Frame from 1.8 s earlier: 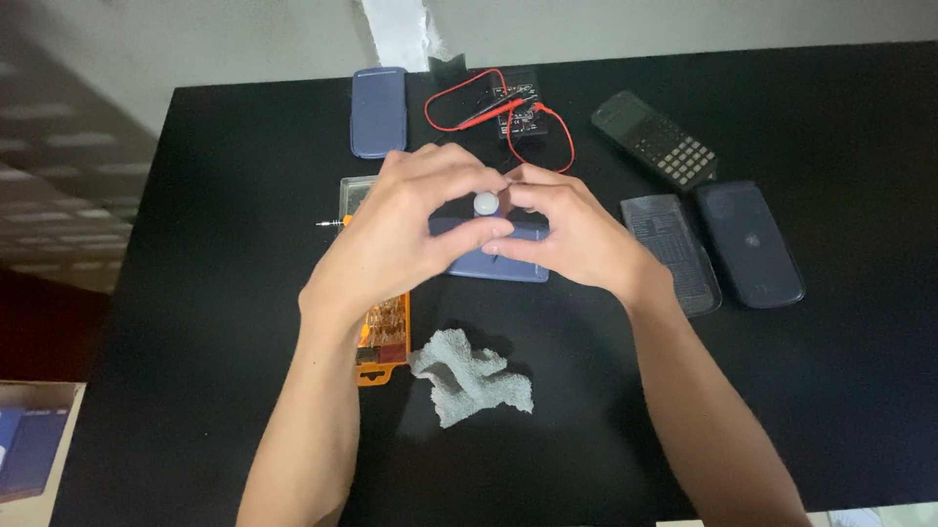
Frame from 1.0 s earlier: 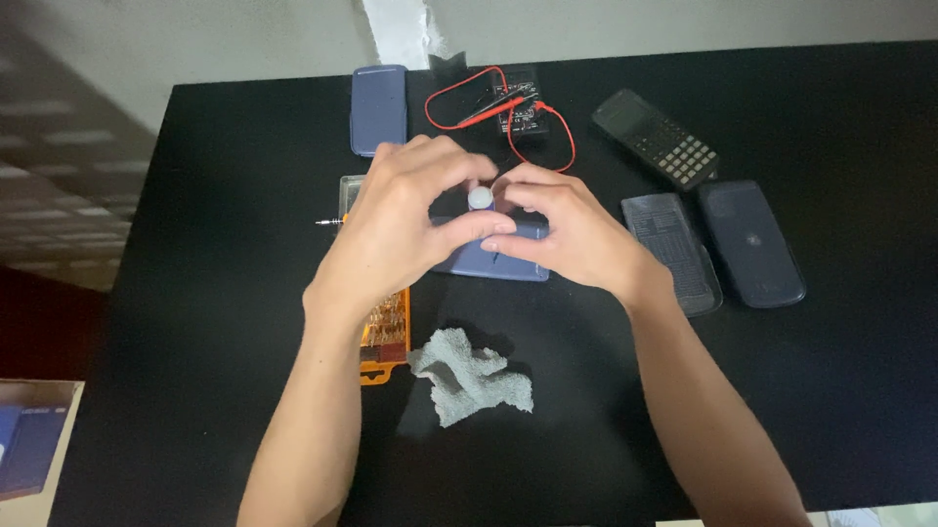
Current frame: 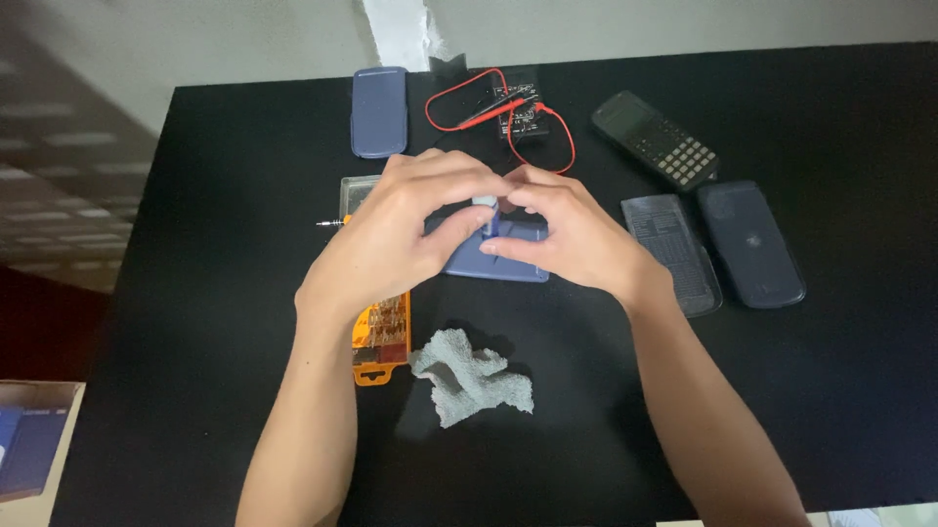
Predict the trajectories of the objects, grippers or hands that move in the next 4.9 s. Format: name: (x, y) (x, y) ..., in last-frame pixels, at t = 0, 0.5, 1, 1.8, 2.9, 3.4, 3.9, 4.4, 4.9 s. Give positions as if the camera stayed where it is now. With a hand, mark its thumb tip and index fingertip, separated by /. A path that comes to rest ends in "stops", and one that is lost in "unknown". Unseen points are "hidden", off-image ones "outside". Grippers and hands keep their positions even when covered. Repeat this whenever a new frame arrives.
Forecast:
left hand: (489, 215)/(513, 198) (508, 227)/(501, 200) (499, 216)/(492, 204) (491, 220)/(493, 204) (512, 226)/(490, 210) (496, 220)/(498, 212) (492, 216)/(511, 198) (516, 222)/(490, 213) (501, 220)/(502, 205)
right hand: (484, 248)/(487, 223) (485, 249)/(489, 225) (486, 250)/(496, 227) (485, 254)/(495, 227) (486, 246)/(504, 235) (484, 253)/(496, 223) (490, 250)/(494, 231) (491, 249)/(490, 227) (484, 253)/(503, 228)

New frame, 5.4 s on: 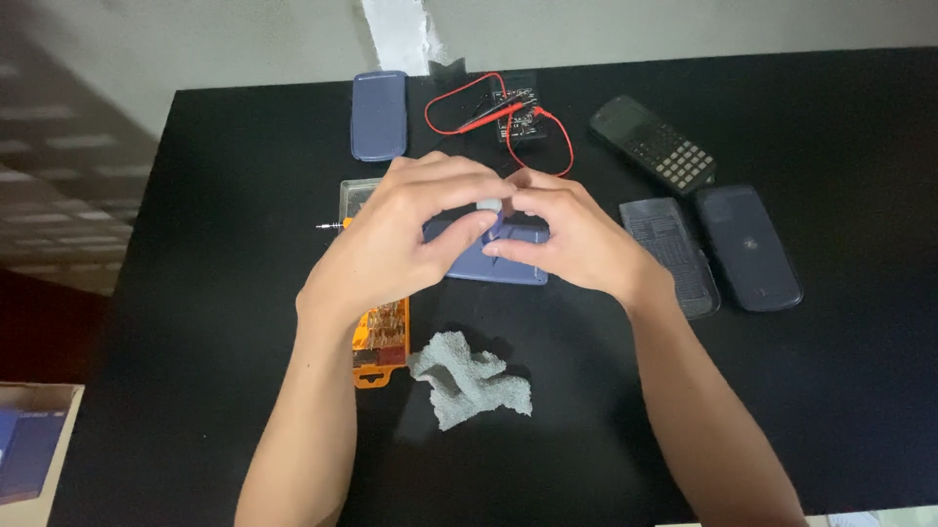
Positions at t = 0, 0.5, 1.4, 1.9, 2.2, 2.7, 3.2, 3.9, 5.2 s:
left hand: (490, 218)/(515, 205) (513, 223)/(492, 216) (496, 220)/(517, 194) (510, 226)/(493, 212) (493, 224)/(524, 204) (515, 241)/(497, 213) (497, 224)/(502, 207) (487, 219)/(508, 211) (507, 219)/(495, 200)
right hand: (488, 252)/(495, 234) (485, 254)/(485, 229) (489, 252)/(490, 229) (487, 254)/(486, 226) (489, 253)/(491, 234) (485, 255)/(488, 228) (484, 257)/(499, 231) (484, 255)/(490, 228) (490, 246)/(497, 204)

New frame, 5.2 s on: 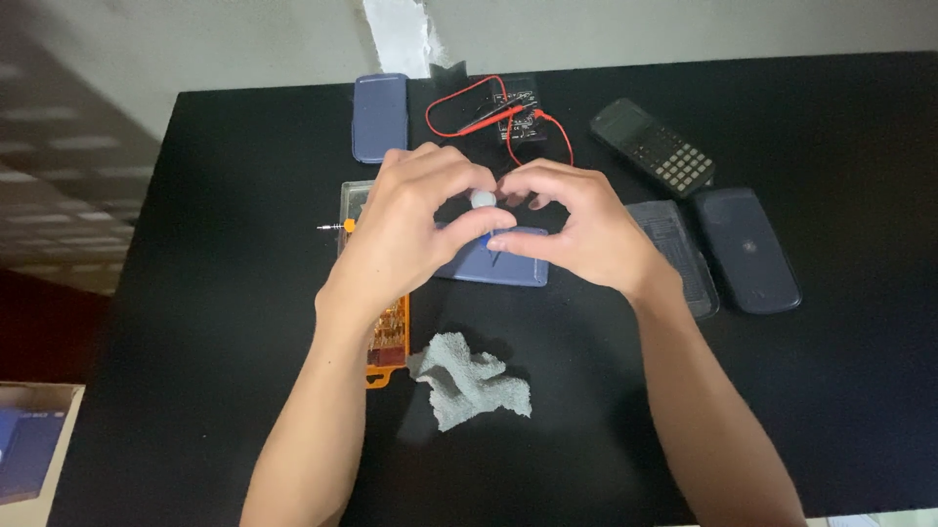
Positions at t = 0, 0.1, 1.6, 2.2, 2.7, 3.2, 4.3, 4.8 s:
left hand: (506, 220)/(494, 201) (513, 225)/(488, 209) (498, 222)/(503, 186) (502, 223)/(488, 215) (492, 219)/(506, 209) (509, 236)/(517, 198) (496, 222)/(508, 205) (505, 224)/(507, 194)
right hand: (490, 247)/(497, 206) (489, 249)/(498, 204) (487, 250)/(503, 232) (487, 252)/(510, 239) (488, 255)/(497, 232) (490, 251)/(487, 227) (487, 256)/(500, 234) (488, 250)/(504, 236)

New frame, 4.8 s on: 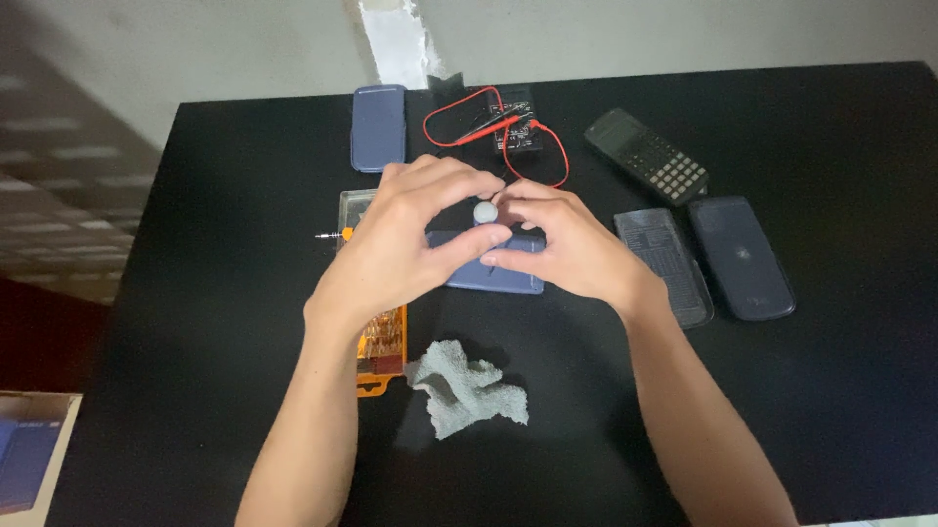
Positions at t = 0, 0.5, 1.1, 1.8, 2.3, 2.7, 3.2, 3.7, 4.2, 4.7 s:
left hand: (500, 232)/(502, 203) (509, 239)/(468, 225) (492, 223)/(504, 206) (485, 226)/(514, 200) (509, 242)/(500, 219) (495, 227)/(510, 198) (496, 232)/(506, 196) (496, 228)/(510, 204) stops

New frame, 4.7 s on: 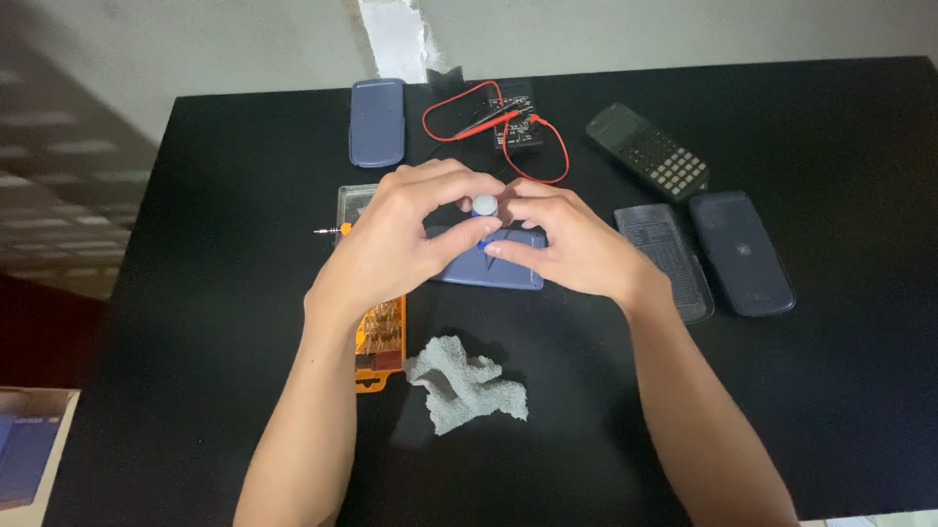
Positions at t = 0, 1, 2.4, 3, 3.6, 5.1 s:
blue screwdriver with grey cap: (487, 233) (488, 233) (488, 231) (497, 218) (506, 164) (505, 137)
left hand: (496, 222)/(509, 202) (496, 221)/(507, 204) (497, 220)/(509, 202) (505, 210)/(508, 180) (470, 136)/(465, 106) (465, 102)/(463, 89)
right hand: (488, 252)/(496, 240) (489, 252)/(495, 240) (489, 251)/(498, 238) (501, 236)/(500, 224) (612, 183)/(604, 178) (594, 203)/(600, 186)

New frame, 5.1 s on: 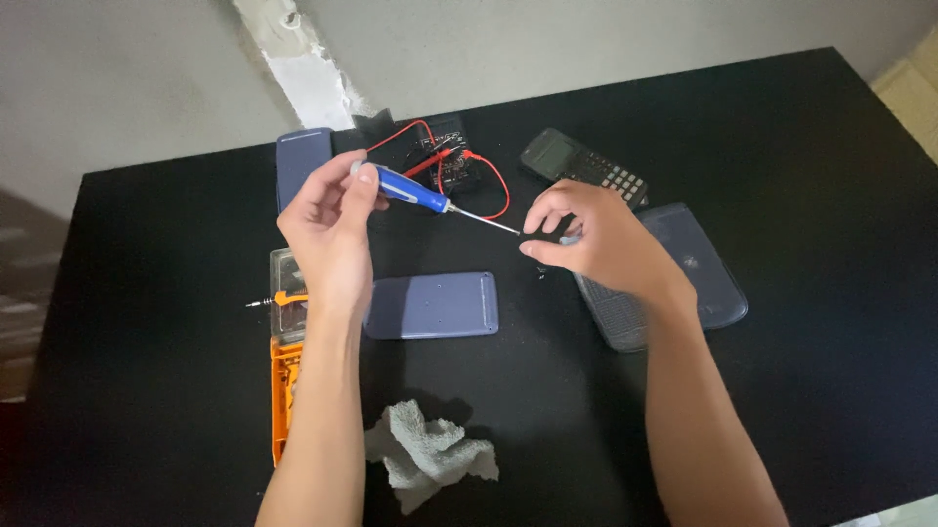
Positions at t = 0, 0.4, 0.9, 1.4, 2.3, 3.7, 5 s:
blue screwdriver with grey cap: (421, 195) (421, 196) (412, 194) (394, 190) (267, 256) (435, 339) (413, 304)
blue calculator back cover: (431, 306) (431, 306) (431, 306) (431, 306) (468, 296) (474, 316) (555, 273)
tiny screw: (520, 233) (521, 235) (527, 240) (539, 273) hidden hidden hidden
left hand: (371, 167)/(368, 152) (374, 168)/(371, 153) (361, 168)/(358, 151) (334, 168)/(329, 152) (179, 220)/(216, 205) (456, 397)/(465, 276) (462, 313)/(452, 250)
right hand: (526, 247)/(529, 229) (523, 244)/(524, 232) (533, 246)/(532, 236) (538, 275)/(545, 268) (509, 345)/(503, 252) (549, 290)/(552, 240) (608, 265)/(537, 295)

